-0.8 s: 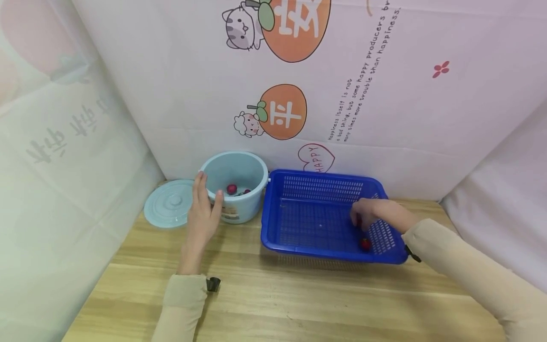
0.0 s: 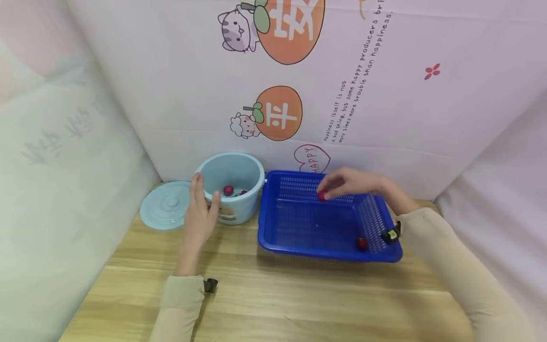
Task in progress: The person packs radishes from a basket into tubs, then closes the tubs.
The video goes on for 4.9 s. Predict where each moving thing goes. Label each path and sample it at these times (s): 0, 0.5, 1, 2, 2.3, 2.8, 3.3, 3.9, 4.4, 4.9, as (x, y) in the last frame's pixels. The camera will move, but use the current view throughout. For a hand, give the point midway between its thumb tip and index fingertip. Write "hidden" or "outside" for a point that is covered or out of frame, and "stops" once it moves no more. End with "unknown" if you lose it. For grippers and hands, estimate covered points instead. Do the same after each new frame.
small red radish: (322, 196) (309, 170) (303, 166) (246, 171) (242, 177) (242, 181) hidden hidden hidden hidden
right hand: (328, 197) (317, 170) (310, 164) (253, 171) (249, 177) (246, 182) (244, 182) (248, 179) (251, 175) (252, 176)

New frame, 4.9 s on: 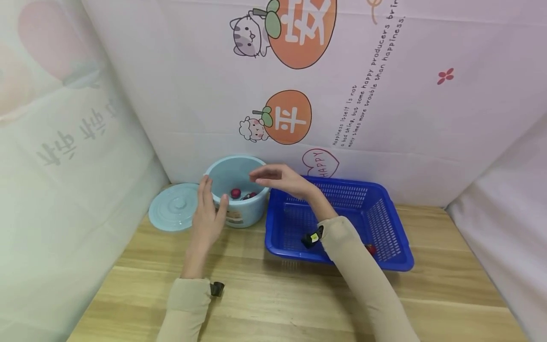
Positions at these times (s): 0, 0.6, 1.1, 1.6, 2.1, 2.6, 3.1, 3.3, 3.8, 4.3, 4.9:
small red radish: (371, 250) (371, 250) (371, 250) (371, 250) (368, 247) (368, 244) (358, 223) (350, 207) (324, 189) (307, 172) (285, 168)
right hand: (260, 179) (301, 186) (336, 215) (356, 246) (377, 257) (374, 254) (361, 228) (354, 209) (329, 188) (313, 171) (290, 168)

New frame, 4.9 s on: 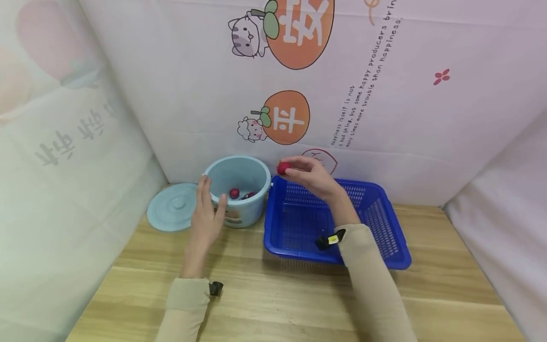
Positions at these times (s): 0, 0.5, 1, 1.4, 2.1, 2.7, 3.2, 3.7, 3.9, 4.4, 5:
small red radish: (283, 168) (245, 173) (244, 177) (243, 182) hidden hidden hidden hidden hidden hidden hidden
light blue round lid: (175, 207) (175, 207) (175, 207) (175, 207) (175, 207) (175, 207) (175, 207) (180, 207) (180, 207) (181, 211) (180, 223)
left hand: (222, 187) (222, 186) (223, 186) (223, 186) (223, 187) (220, 189) (185, 197) (185, 204) (185, 204) (183, 206) (172, 222)
right hand: (288, 168) (251, 172) (247, 177) (245, 182) (244, 185) (297, 201) (323, 206) (329, 205) (335, 201) unknown

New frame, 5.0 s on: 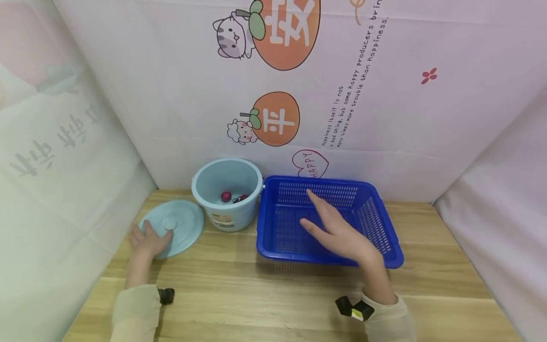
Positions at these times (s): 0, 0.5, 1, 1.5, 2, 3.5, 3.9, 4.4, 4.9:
light blue round lid: (170, 228) (181, 259) (202, 286) (210, 290) (208, 293) (190, 264) (210, 213) (223, 183) (228, 184)
left hand: (162, 227) (172, 256) (191, 280) (197, 283) (189, 286) (171, 260) (189, 209) (208, 179) (216, 179)
right hand: (310, 206) (241, 253) (232, 277) (233, 275) (237, 276) (224, 255) (238, 210) (245, 179) (249, 179)

